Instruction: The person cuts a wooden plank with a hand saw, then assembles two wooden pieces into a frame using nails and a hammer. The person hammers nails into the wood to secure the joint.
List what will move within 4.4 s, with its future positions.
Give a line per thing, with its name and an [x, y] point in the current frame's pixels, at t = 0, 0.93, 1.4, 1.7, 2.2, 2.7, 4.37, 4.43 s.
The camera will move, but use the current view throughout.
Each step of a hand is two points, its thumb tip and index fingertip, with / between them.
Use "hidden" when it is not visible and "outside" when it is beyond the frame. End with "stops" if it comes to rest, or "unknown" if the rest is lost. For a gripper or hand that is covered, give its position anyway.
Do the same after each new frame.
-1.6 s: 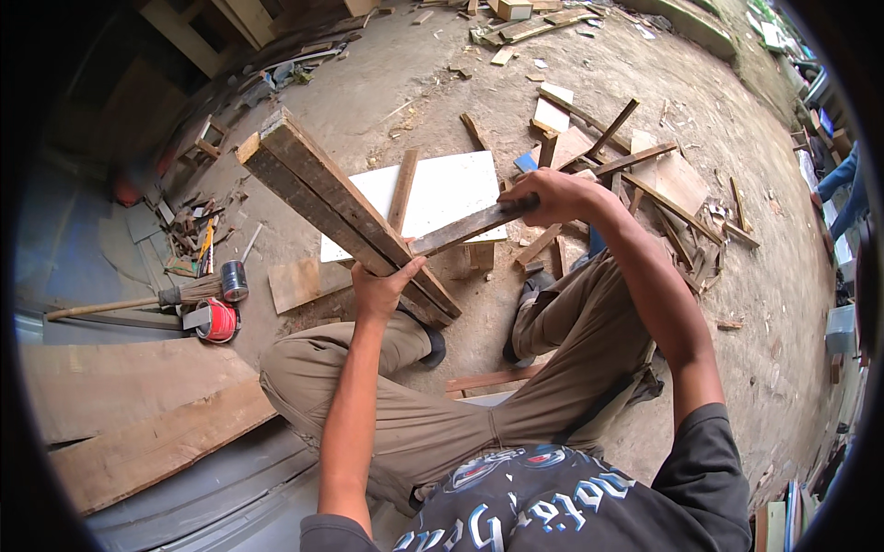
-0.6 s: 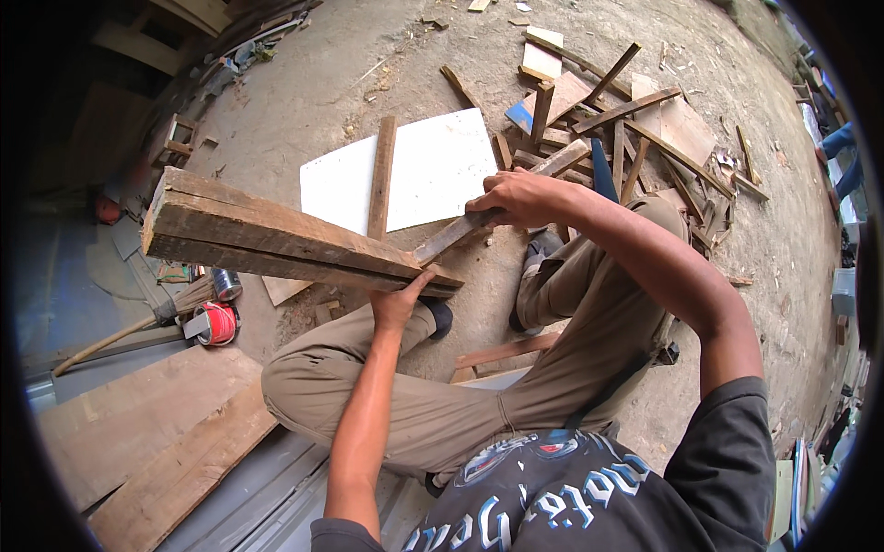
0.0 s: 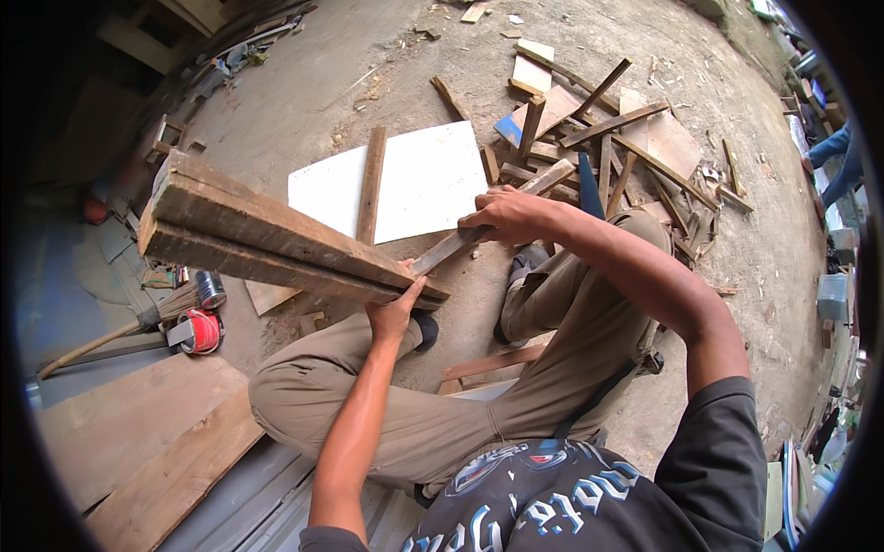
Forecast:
long weathered wooden beam: [301, 230] [308, 219] [301, 215] [282, 227] [271, 243] [285, 231] [334, 198] [335, 198]
long wooden beam with orange-brown end: [287, 272] [291, 269] [279, 261] [271, 269] [262, 283] [268, 281] [301, 245] [301, 245]
short flat wooden slat: [490, 218] [484, 197] [477, 200] [478, 206] [478, 210] [489, 214] [503, 226] [505, 226]
left hand: [423, 279]/[409, 264] [427, 272]/[411, 260] [422, 268]/[408, 259] [420, 269]/[406, 256] [418, 273]/[403, 260] [427, 274]/[412, 261] [442, 279]/[407, 240] [443, 279]/[407, 239]
right hand: [486, 240]/[461, 225] [470, 231]/[448, 220] [466, 230]/[443, 221] [466, 236]/[442, 225] [463, 242]/[441, 228] [452, 264]/[427, 250] [430, 277]/[419, 253] [431, 277]/[420, 253]

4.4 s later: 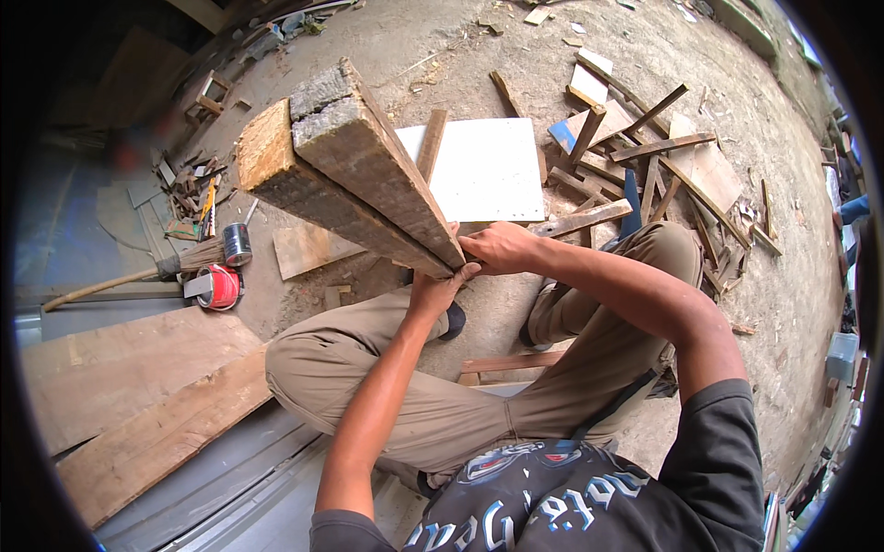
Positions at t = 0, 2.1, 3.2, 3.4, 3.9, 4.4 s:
long weathered wooden beam: [387, 172] [482, 54] [492, 48] [499, 52] [490, 46] [487, 50]
long wooden beam with orange-brown end: [345, 214] [312, 179] hidden hidden hidden hidden
short flat wooden slat: [550, 228] [501, 157] [508, 149] [512, 144] [502, 135] [504, 136]
left hand: [484, 270]/[453, 225] [319, 193]/[304, 183] [445, 86]/[469, 31] [449, 86]/[476, 38] [483, 70]/[468, 31] [492, 71]/[467, 35]
right hand: [470, 267]/[463, 242] [473, 57]/[470, 81] [455, 96]/[460, 84] [454, 102]/[457, 75] [455, 106]/[465, 83] [471, 114]/[478, 95]

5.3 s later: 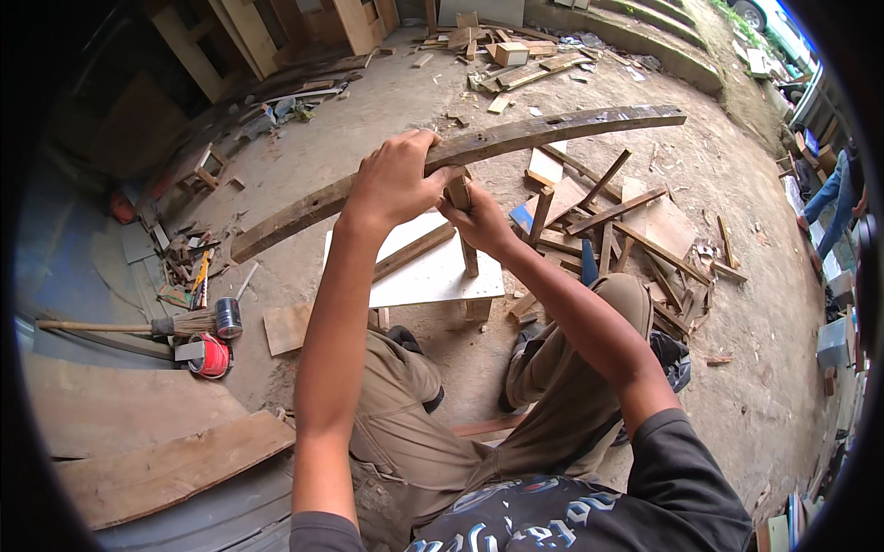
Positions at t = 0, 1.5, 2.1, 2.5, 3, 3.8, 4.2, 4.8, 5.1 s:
left hand: [451, 173]/[433, 151] [471, 177]/[458, 107] [473, 180]/[462, 168] [480, 175]/[472, 155] [482, 178]/[476, 159] [473, 177]/[468, 160] [470, 179]/[467, 166] [462, 180]/[438, 187] [469, 190]/[446, 153]
right hand: [435, 204]/[444, 198] [499, 170]/[463, 148] [494, 166]/[449, 145] [499, 169]/[457, 145] [496, 167]/[449, 144] [487, 170]/[449, 152] [488, 171]/[460, 161] [503, 168]/[447, 156] [498, 168]/[442, 160]

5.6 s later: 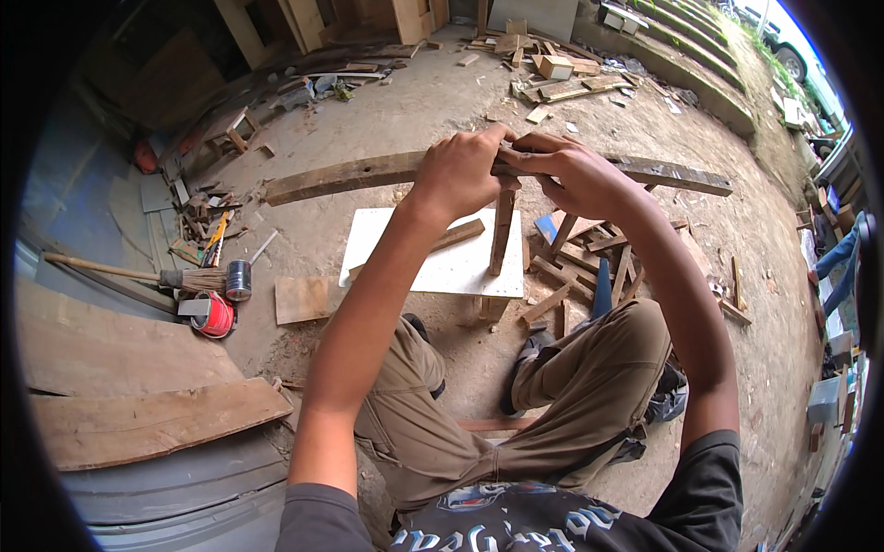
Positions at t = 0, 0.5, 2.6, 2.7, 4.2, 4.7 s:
long weathered wooden beam: [500, 160] [504, 161] [508, 157] [509, 158] [557, 169] [419, 173]
short flat wooden slat: [503, 228] [503, 228] [503, 228] [499, 226] hidden [484, 229]
left hand: [508, 181]/[511, 140] [513, 181]/[511, 147] [500, 200]/[481, 176] [506, 188]/[491, 165] [524, 196]/[493, 166] [437, 181]/[420, 195]
right hand: [548, 174]/[502, 155] [548, 183]/[508, 154] [570, 175]/[546, 144] [569, 175]/[544, 144] [580, 176]/[559, 150] [491, 247]/[502, 226]

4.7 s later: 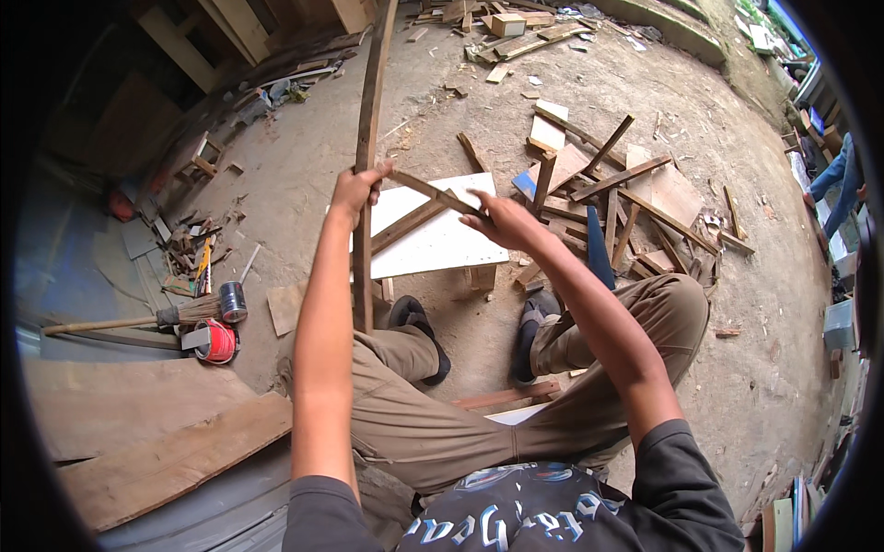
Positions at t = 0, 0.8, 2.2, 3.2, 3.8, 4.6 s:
long weathered wooden beam: [366, 159] [399, 204] [477, 195] stops
short flat wooden slat: [449, 200] [453, 221] [465, 226] stops
large black plastic bag: hidden hidden [681, 324] [670, 326] [708, 292] [708, 292]
small metal nails: hidden hidden hidden hidden [621, 244] [359, 174]
left hand: [394, 162]/[380, 180] [406, 227]/[388, 220] [721, 274]/[710, 264] [623, 263]/[621, 256] [618, 250]/[619, 241] [366, 181]/[374, 183]
right hand: [463, 217]/[472, 193] [445, 239]/[469, 218] [670, 285]/[667, 286] [647, 337]/[645, 338] [626, 251]/[621, 249] [563, 128]/[554, 125]

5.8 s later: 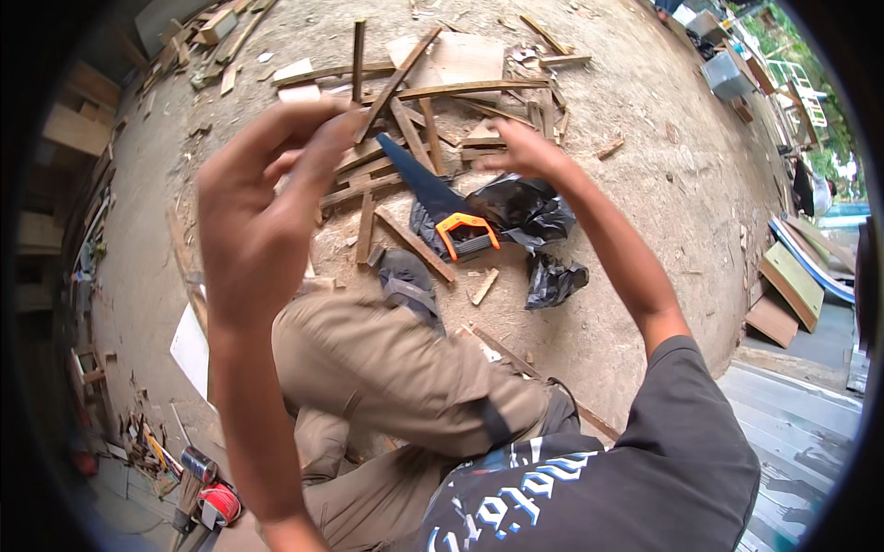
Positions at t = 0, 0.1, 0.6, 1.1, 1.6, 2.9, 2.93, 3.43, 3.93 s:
long weathered wooden beam: [189, 283] [189, 283] [189, 283] [189, 283] [189, 283] [189, 283] [189, 283] [196, 379] [186, 383]
short flat wooden slat: [253, 288] [253, 288] [253, 288] [253, 288] [253, 288] [253, 288] [253, 288] [245, 293] [229, 291]
hand saw with orange handle: [439, 200] [439, 200] [439, 200] [453, 186] [297, 297] stops
large black plastic bag: [528, 207] [543, 192] [546, 164] [537, 167] stops
claw hammer with wooden handle: hidden hidden hidden hidden [451, 153] [223, 150] [214, 166] [258, 236] [249, 240]
small metal nails: [356, 106] [450, 88] [418, 139] [384, 139] [346, 143] hidden hidden hidden hidden
left hand: [333, 136]/[343, 124] [435, 112]/[438, 107] [419, 151]/[414, 148] [381, 148]/[378, 141] [348, 151]/[346, 149] [183, 341]/[193, 336] [196, 350]/[205, 347] [230, 364]/[234, 362] [232, 376]/[241, 371]
right hand: [474, 171]/[485, 125] [505, 219]/[511, 159] [581, 153]/[581, 149] [480, 228]/[474, 202] [441, 166]/[440, 155] [275, 152]/[288, 135] [247, 174]/[259, 156] [274, 253]/[271, 231] [261, 276]/[259, 256]

